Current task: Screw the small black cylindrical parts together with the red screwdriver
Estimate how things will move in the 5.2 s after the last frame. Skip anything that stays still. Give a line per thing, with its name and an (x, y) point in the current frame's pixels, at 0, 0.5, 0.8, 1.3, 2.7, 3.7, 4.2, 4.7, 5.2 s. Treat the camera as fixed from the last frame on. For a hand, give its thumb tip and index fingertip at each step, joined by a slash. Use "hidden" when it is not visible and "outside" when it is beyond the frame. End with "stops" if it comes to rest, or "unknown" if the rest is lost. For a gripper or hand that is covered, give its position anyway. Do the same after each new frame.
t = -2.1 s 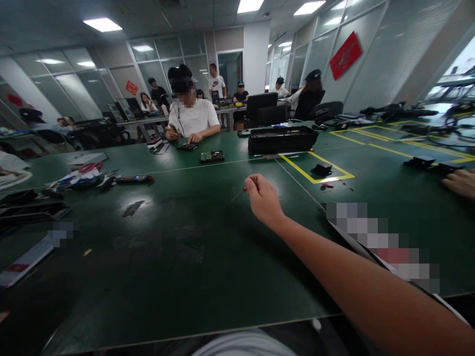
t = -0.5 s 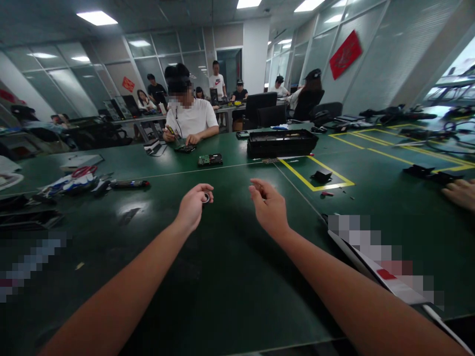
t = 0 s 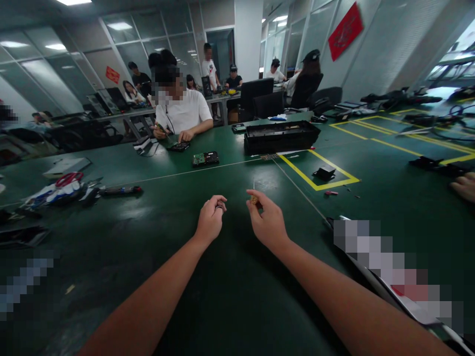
red screwdriver: (254, 197) (255, 205) (244, 209) (242, 211) (240, 218) (248, 205) (246, 207) (243, 213) (240, 208)
black cylinder with silver rim: (220, 206) (221, 205) (221, 211) (218, 218) (217, 219) (220, 217) (220, 217) (219, 218) (215, 215)
left hand: (220, 207)/(227, 202) (225, 209)/(227, 198) (225, 216)/(226, 201) (223, 223)/(225, 209) (220, 222)/(223, 208) (222, 223)/(225, 207) (223, 223)/(225, 206) (221, 222)/(223, 206) (219, 221)/(221, 205)
right hand: (250, 202)/(245, 192) (244, 203)/(243, 201) (251, 206)/(247, 202) (247, 206)/(245, 205) (242, 207)/(241, 210) (256, 194)/(252, 200) (252, 195)/(249, 201) (247, 202)/(242, 201) (244, 203)/(242, 200)

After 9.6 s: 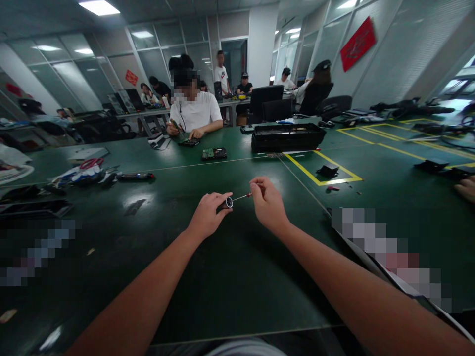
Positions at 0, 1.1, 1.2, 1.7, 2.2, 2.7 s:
red screwdriver: (249, 195) (258, 190) (258, 190) (251, 193) (254, 189) (254, 188)
black cylinder with silver rim: (226, 204) (227, 202) (226, 204) (228, 205) (218, 197) (220, 199)
right hand: (253, 183)/(248, 186) (266, 179)/(261, 186) (265, 179)/(261, 185) (254, 182)/(251, 188) (259, 180)/(256, 184) (259, 181)/(255, 184)

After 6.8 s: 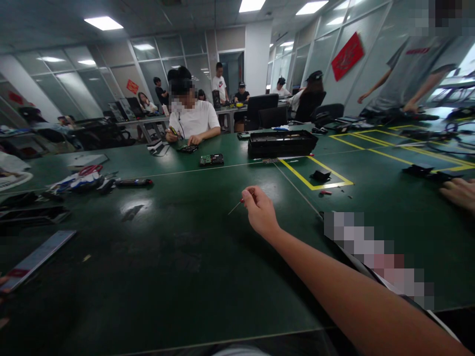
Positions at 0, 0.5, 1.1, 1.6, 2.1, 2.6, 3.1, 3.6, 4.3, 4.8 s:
black cylinder with silver rim: hidden hidden (65, 244) (174, 206) (214, 212) stops
right hand: (244, 190)/(242, 196) (244, 191)/(242, 196) (244, 191)/(242, 197) (241, 191)/(240, 198) (244, 192)/(240, 194) (239, 196)/(236, 196) (238, 194)/(236, 196) (233, 199)/(236, 203) (238, 197)/(233, 197) (244, 190)/(243, 193)

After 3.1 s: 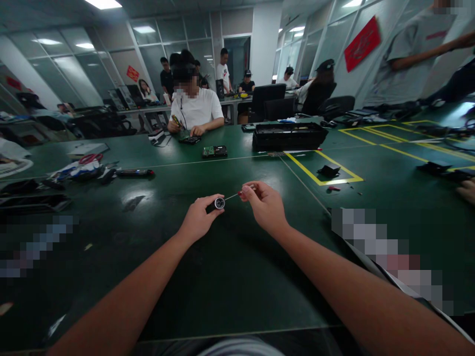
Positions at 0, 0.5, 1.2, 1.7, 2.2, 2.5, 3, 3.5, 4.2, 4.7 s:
red screwdriver: (240, 193) (238, 196) (241, 197) (243, 191) (247, 191) (244, 193) (242, 196) (242, 196) (250, 190) (252, 187)
right hand: (243, 187)/(241, 189) (238, 192)/(241, 197) (244, 190)/(237, 190) (249, 183)/(248, 186) (253, 181)/(249, 185) (246, 182)/(247, 190) (246, 186)/(242, 193) (246, 188)/(242, 182) (257, 179)/(254, 184) (260, 178)/(256, 181)

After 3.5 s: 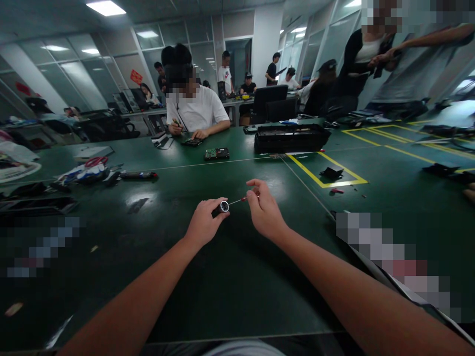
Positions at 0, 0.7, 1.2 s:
red screwdriver: (244, 199) (253, 193) (255, 190)
right hand: (248, 191)/(245, 185) (260, 182)/(256, 187) (262, 181)/(258, 184)

